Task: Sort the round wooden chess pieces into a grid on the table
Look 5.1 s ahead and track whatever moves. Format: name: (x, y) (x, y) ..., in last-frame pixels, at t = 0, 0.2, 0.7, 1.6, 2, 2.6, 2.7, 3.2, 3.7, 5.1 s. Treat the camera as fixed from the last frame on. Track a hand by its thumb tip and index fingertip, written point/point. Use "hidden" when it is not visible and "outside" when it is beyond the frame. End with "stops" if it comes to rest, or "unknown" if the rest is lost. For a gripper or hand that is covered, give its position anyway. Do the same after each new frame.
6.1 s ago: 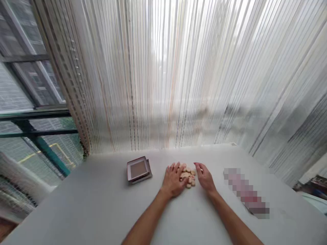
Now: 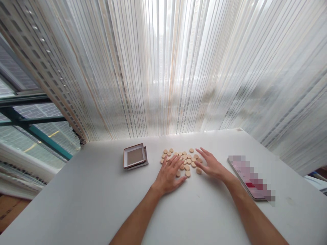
pile of round wooden chess pieces: (183, 161) (182, 162) (179, 159) (177, 153) (181, 152) (179, 152) stops
left hand: (186, 179)/(186, 162) (178, 173)/(174, 154) (179, 171)/(175, 153) (177, 159)/(175, 148) (171, 153)/(170, 149) (170, 165)/(169, 159) (170, 165)/(170, 161) (170, 162)/(170, 161) stops
right hand: (197, 163)/(196, 150) (195, 178)/(194, 153) (184, 171)/(182, 150) (180, 161)/(179, 146) (194, 146)/(191, 141) (196, 158)/(195, 156) (196, 158)/(194, 156) (195, 158)/(194, 156) (206, 164)/(205, 155) (195, 158)/(192, 156)

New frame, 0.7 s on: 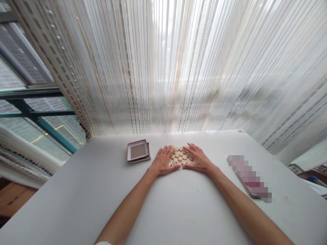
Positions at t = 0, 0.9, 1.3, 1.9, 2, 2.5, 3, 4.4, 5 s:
pile of round wooden chess pieces: (180, 156) (179, 150) stops
left hand: (180, 167)/(176, 150) (179, 156)/(177, 145) (173, 150)/(172, 145) (171, 160)/(171, 155) (172, 161)/(172, 157) (171, 158)/(172, 157) (170, 157)/(171, 156) (171, 158)/(171, 156) (178, 163)/(179, 163)
right hand: (184, 167)/(184, 147) (181, 158)/(181, 143) (196, 144)/(193, 139) (197, 156)/(196, 153) (197, 155)/(195, 153) (196, 155)/(195, 154) (207, 161)/(206, 152) (196, 156)/(194, 153) (196, 153)/(195, 153)

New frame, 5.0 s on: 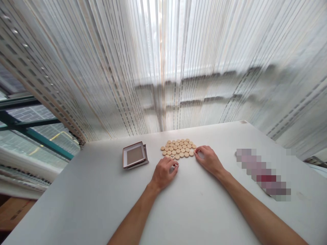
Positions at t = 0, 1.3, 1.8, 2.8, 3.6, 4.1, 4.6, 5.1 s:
left hand: (177, 166)/(179, 166) (184, 167)/(182, 166) (183, 167)/(184, 165) (184, 168)/(184, 164) (186, 172)/(187, 168) (186, 173)/(186, 167) (185, 170)/(184, 165) (185, 170)/(183, 167)
right hand: (196, 153)/(196, 153) (186, 172)/(184, 167) (186, 171)/(184, 166) (186, 170)/(184, 165) (186, 169)/(187, 169) (188, 166)/(187, 168) (187, 168)/(185, 167) (186, 173)/(183, 169)

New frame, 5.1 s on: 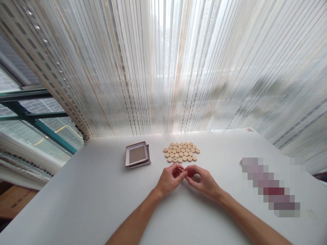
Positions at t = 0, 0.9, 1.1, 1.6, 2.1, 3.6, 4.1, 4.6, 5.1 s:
wooden chess piece with red character: (185, 171) (186, 171) (187, 174) (187, 173) (187, 173) (187, 173) (188, 174) (198, 162) (213, 167)
right hand: (187, 177)/(185, 173) (188, 174)/(187, 171) (188, 173)/(189, 174) (190, 170)/(189, 173) (188, 172)/(189, 173) (188, 173)/(189, 173) (190, 170)/(189, 173) (199, 163)/(197, 162) (213, 167)/(213, 168)

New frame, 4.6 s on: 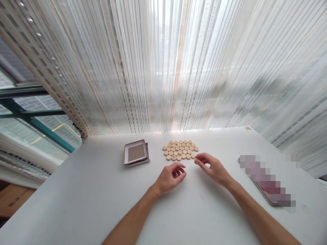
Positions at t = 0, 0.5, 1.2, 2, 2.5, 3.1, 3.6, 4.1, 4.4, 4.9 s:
wooden chess piece with red character: (196, 161) (211, 165) (212, 168) stops
wooden chess piece with black character: (174, 158) (174, 158) (174, 158) (174, 158) (173, 158) (174, 159) (173, 160) (179, 169) (184, 171) (185, 171)
left hand: (186, 174)/(186, 168) (185, 172)/(185, 168) (180, 169)/(182, 167) (175, 165)/(177, 159) (174, 165)/(177, 158) (176, 167)/(178, 165) (176, 167)/(178, 167) (181, 173)/(182, 168) (185, 176)/(186, 170) (186, 176)/(185, 168)
right hand: (198, 161)/(196, 160) (211, 165)/(211, 166) (211, 158)/(213, 161) (190, 172)/(189, 174) (190, 173)/(188, 175) (190, 173)/(188, 175) (190, 173)/(188, 175) (190, 173)/(187, 175) (188, 172)/(187, 170) (188, 170)/(188, 171)

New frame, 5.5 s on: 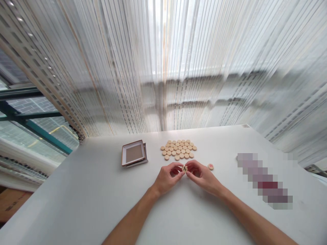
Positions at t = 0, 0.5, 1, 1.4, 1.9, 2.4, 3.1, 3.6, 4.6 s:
wooden chess piece with black character: (184, 168) (185, 168) (185, 168) (185, 169) (185, 172) stops
left hand: (185, 173)/(185, 167) (184, 173)/(184, 166) (184, 172)/(184, 167) (185, 173)/(185, 168) (186, 178)/(186, 171) stops

